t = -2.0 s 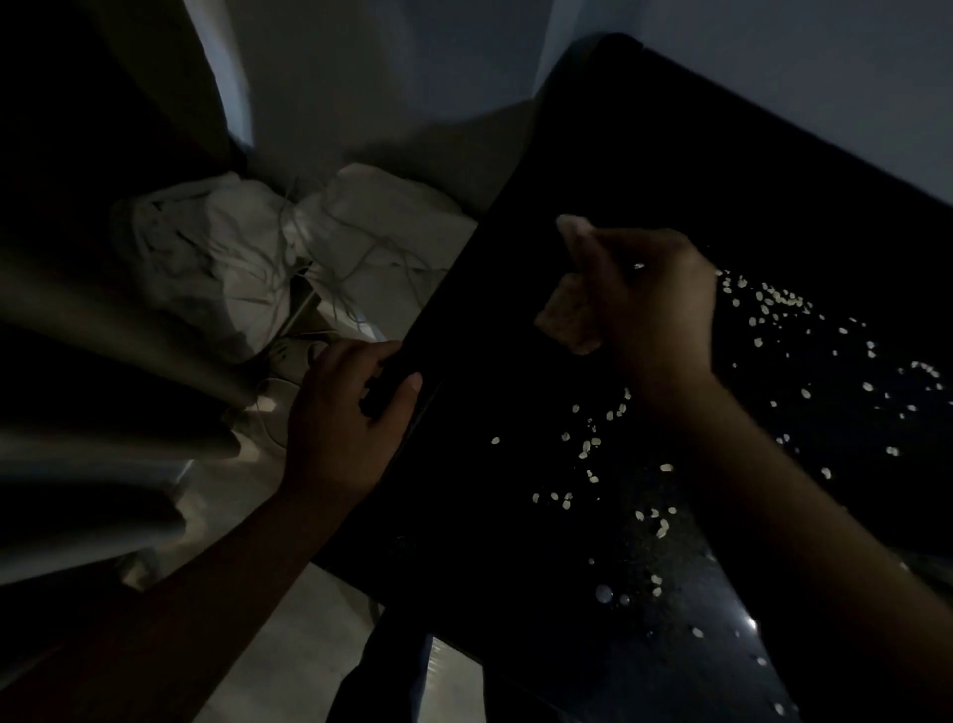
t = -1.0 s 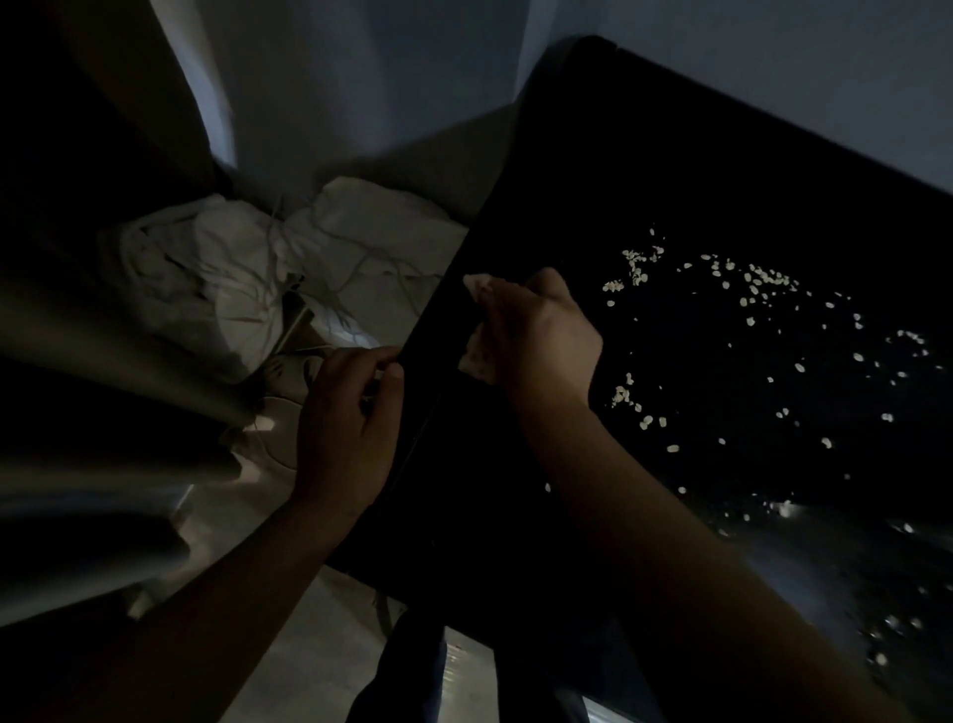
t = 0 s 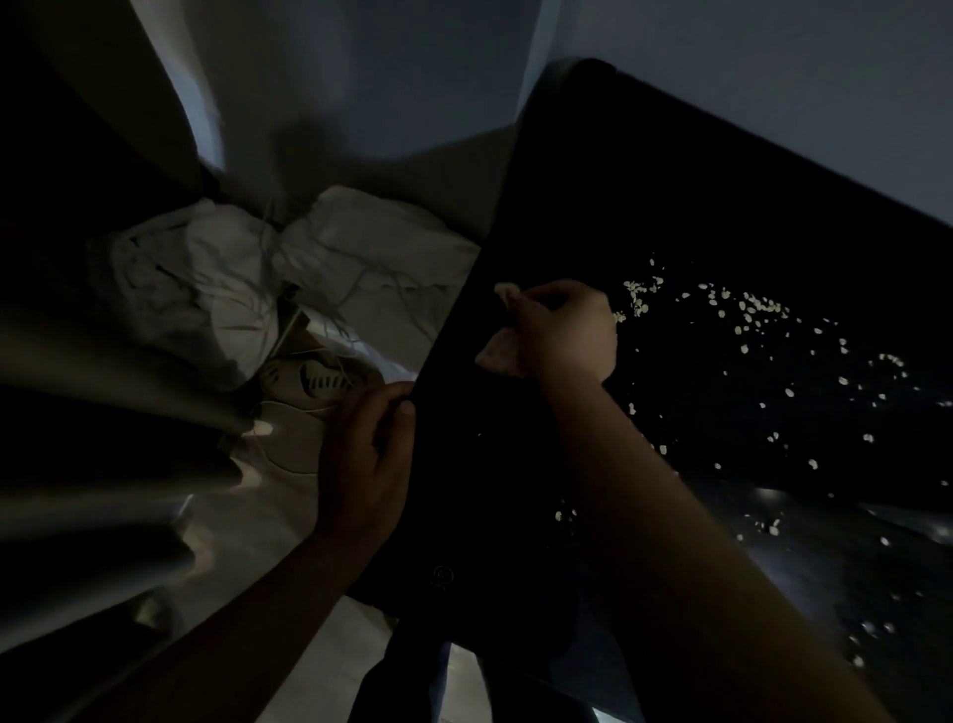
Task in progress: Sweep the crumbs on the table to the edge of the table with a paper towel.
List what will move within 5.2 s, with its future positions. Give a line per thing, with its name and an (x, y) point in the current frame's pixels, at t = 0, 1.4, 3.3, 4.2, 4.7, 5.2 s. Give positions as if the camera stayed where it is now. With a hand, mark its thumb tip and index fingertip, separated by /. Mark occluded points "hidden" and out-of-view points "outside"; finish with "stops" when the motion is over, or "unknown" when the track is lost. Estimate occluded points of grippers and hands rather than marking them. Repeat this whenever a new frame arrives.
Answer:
crumpled pinkish-white paper towel: (505, 332) (467, 327) (367, 513) (574, 334) (496, 321) (480, 350)
pale oat-flake crumbs: (730, 380) (730, 380) (730, 380) (736, 406) (729, 420) (729, 420)
left hand: (410, 403)/(421, 389) (356, 318)/(370, 326) (304, 389)/(317, 391) (347, 361)/(358, 361) (373, 347)/(380, 351) (393, 333)/(396, 333)
right hand: (508, 279)/(524, 292) (467, 314)/(479, 287) (392, 506)/(359, 486) (587, 306)/(582, 304) (499, 313)/(505, 277) (491, 331)/(492, 316)

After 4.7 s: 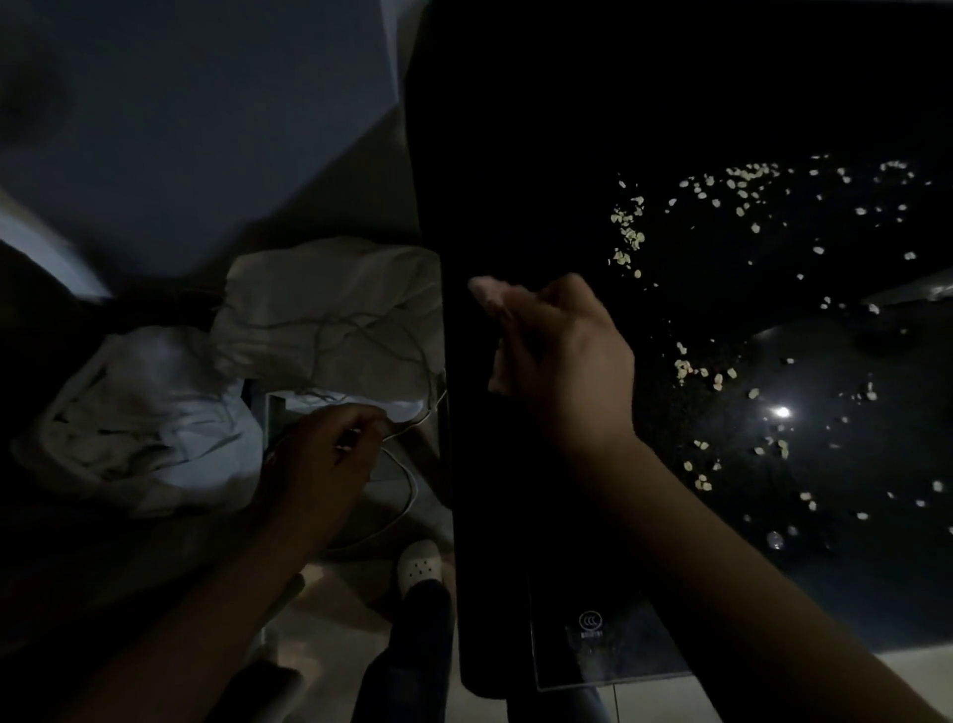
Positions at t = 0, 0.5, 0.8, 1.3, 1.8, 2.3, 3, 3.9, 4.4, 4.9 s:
crumpled pinkish-white paper towel: (502, 331) (504, 372) (531, 472) (535, 470) (606, 431) (564, 262) (553, 228) (583, 305) (686, 439) (814, 438)
pale oat-flake crumbs: (744, 298) (744, 298) (744, 298) (744, 298) (744, 298) (773, 278) (776, 242) (862, 285) (952, 326) (945, 337)
left hand: (385, 421)/(392, 419) (395, 394)/(397, 390) (389, 388)/(400, 382) (417, 382)/(425, 370) (501, 338)/(489, 295) (511, 316)/(483, 266) (509, 312)/(483, 264) (507, 318)/(485, 269) (533, 383)/(509, 326) (575, 473)/(551, 408)
right hand: (501, 322)/(488, 280) (507, 348)/(496, 329) (520, 465)/(496, 431) (556, 462)/(532, 443) (603, 425)/(589, 427) (556, 253)/(551, 208) (540, 236)/(539, 186) (574, 300)/(571, 255) (688, 413)/(681, 379) (830, 426)/(819, 393)

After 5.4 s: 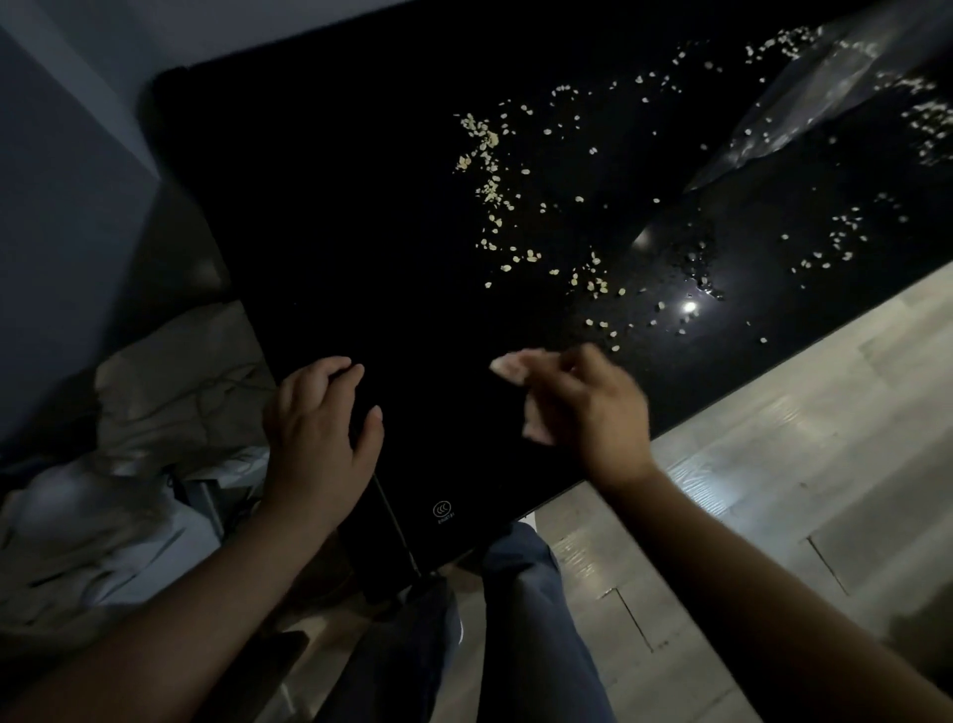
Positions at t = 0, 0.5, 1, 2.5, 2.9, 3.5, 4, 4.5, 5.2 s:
crumpled pinkish-white paper towel: (532, 392) (461, 327) (635, 262) (590, 195) (414, 180) (410, 146) (561, 141) (466, 187) (568, 238)
pale oat-flake crumbs: (625, 201) (625, 201) (640, 152) (654, 109) (627, 142) (607, 135) (655, 117) (671, 149) (716, 140)
left hand: (375, 407)/(359, 375) (384, 389)/(370, 363) (406, 328)/(385, 305) (424, 309)/(388, 289) (424, 311)/(386, 289) (423, 307)/(390, 285) (425, 305)/(391, 277) (426, 302)/(393, 284) (434, 303)/(393, 284)
right hand: (533, 383)/(531, 356) (456, 306)/(453, 289) (643, 238)/(642, 219) (590, 162)/(589, 155) (406, 156)/(407, 149) (396, 103)/(403, 122) (552, 139)/(559, 108) (464, 174)/(455, 151) (571, 212)/(563, 199)

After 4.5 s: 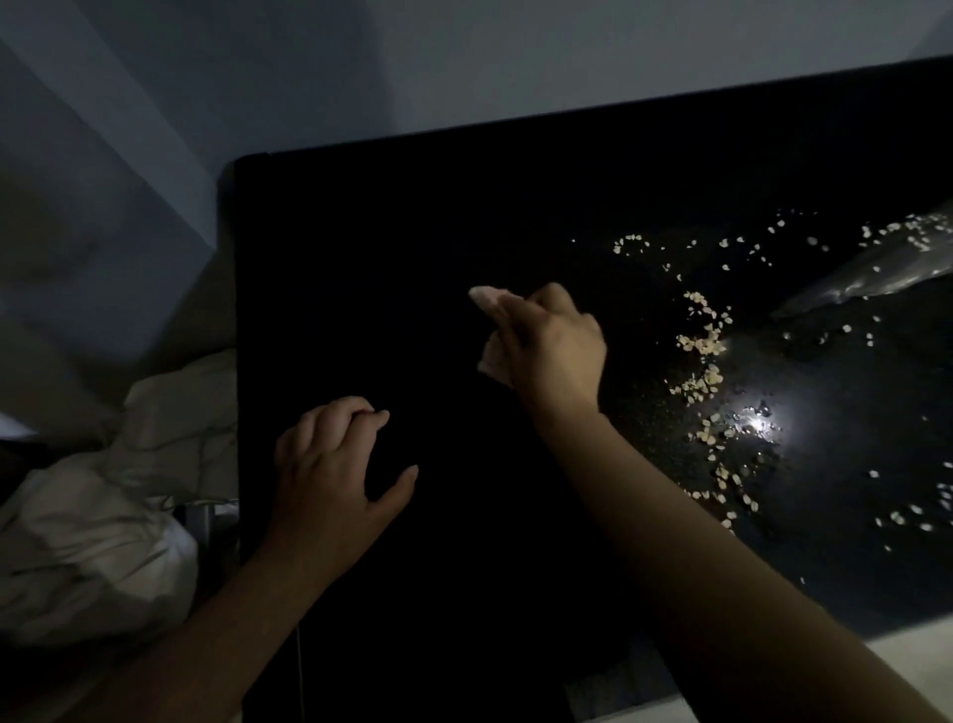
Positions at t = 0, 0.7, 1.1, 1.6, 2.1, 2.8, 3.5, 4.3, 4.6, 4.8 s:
crumpled pinkish-white paper towel: (494, 334) (594, 419) (706, 390) (621, 532) (659, 606) (680, 524) (700, 481) (676, 384) (795, 387) (688, 350)
pale oat-flake crumbs: (737, 358) (797, 359) (839, 348) (857, 382) (850, 365) (850, 365) (900, 372) (919, 361) (913, 334) (922, 338)
left hand: (412, 460)/(390, 419) (416, 469)/(390, 420) (470, 498)/(456, 446) (503, 545)/(481, 478) (498, 546)/(484, 472) (518, 513)/(492, 460) (572, 511)/(547, 426) (589, 420)/(558, 361) (611, 389)/(555, 347) (593, 388)/(546, 362)
right hand: (494, 322)/(492, 294) (602, 394)/(599, 373) (708, 366)/(714, 345) (638, 527)/(640, 501) (679, 597)/(676, 564) (693, 499)/(687, 477) (721, 455)/(718, 436) (693, 357)/(683, 356) (819, 363)/(816, 357) (703, 324)/(699, 315)

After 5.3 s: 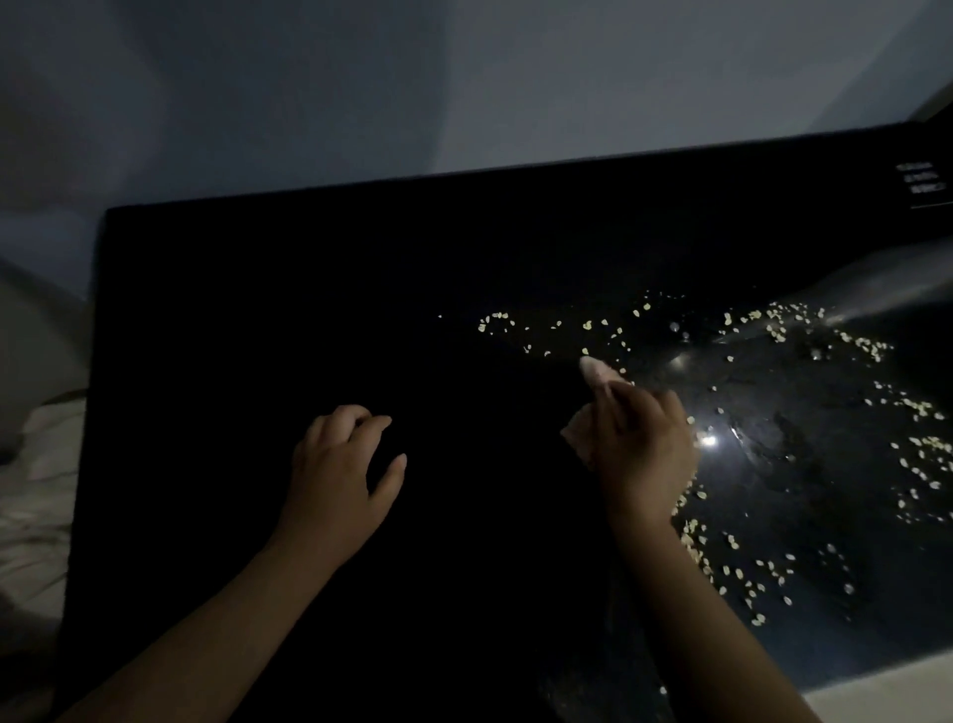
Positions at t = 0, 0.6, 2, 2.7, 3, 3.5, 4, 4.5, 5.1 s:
crumpled pinkish-white paper towel: (588, 413) (436, 328) (561, 452) (538, 437) (640, 445) (583, 639) (604, 696) (700, 635) (748, 549)
pale oat-flake crumbs: (730, 425) (663, 396) (790, 438) (765, 453) (800, 431) (815, 491) (822, 507) (904, 513) (831, 450)
left hand: (405, 452)/(387, 429) (331, 435)/(319, 409) (442, 450)/(414, 399) (420, 471)/(400, 416) (433, 472)/(413, 410) (470, 557)/(465, 485) (505, 627)/(502, 550) (549, 592)/(536, 525) (531, 569)/(527, 502)
right hand: (601, 394)/(608, 390) (443, 305)/(458, 315) (564, 437)/(564, 409) (530, 440)/(532, 408) (647, 436)/(646, 415) (586, 626)/(598, 606) (620, 687)/(617, 649) (719, 621)/(710, 592) (767, 539)/(771, 528)

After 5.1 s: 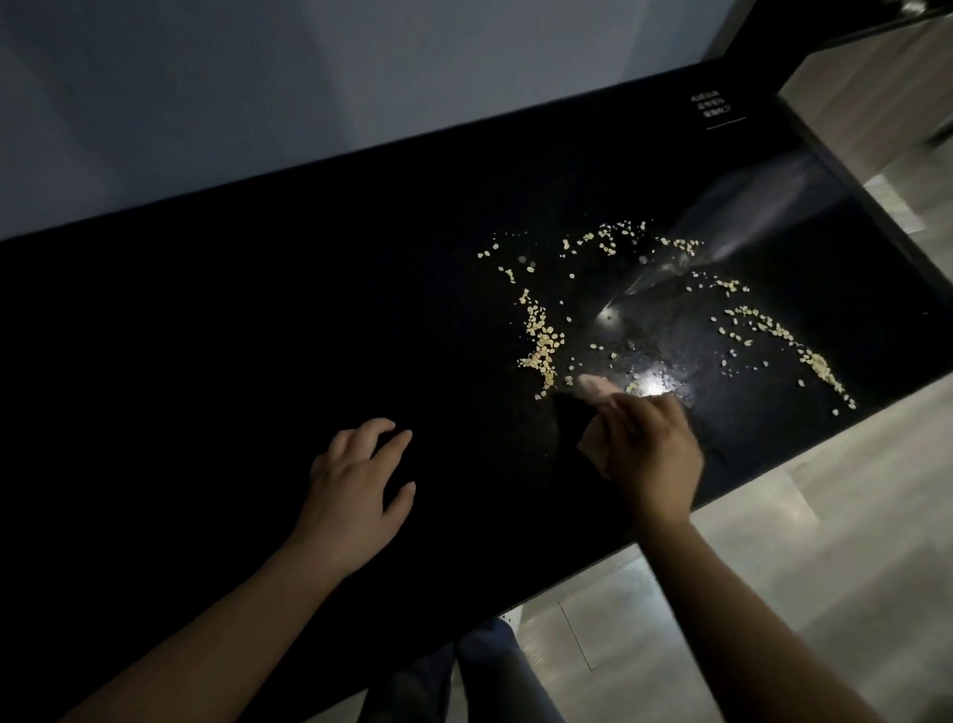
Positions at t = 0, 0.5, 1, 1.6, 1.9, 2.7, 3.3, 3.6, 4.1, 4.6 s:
crumpled pinkish-white paper towel: (599, 422) (582, 387) (484, 349) (468, 313) (561, 306) (544, 267) (438, 266) (563, 275) (539, 192) (604, 267)
pale oat-flake crumbs: (633, 321) (638, 317) (650, 319) (657, 305) (669, 277) (674, 277) (645, 279) (673, 302) (625, 324) (671, 306)
left hand: (416, 478)/(408, 427) (409, 448)/(399, 411) (408, 380)/(385, 351) (416, 369)/(390, 342) (415, 368)/(390, 343) (397, 352)/(376, 329) (383, 353)/(371, 338) (404, 343)/(387, 333) (479, 299)/(456, 271) (488, 303)/(459, 272)
right hand: (608, 408)/(614, 401) (594, 373)/(598, 371) (491, 327)/(492, 324) (477, 291)/(479, 292) (575, 291)/(579, 292) (556, 244)/(561, 248) (438, 254)/(432, 237) (572, 256)/(575, 254) (536, 189)/(529, 181) (613, 265)/(599, 255)

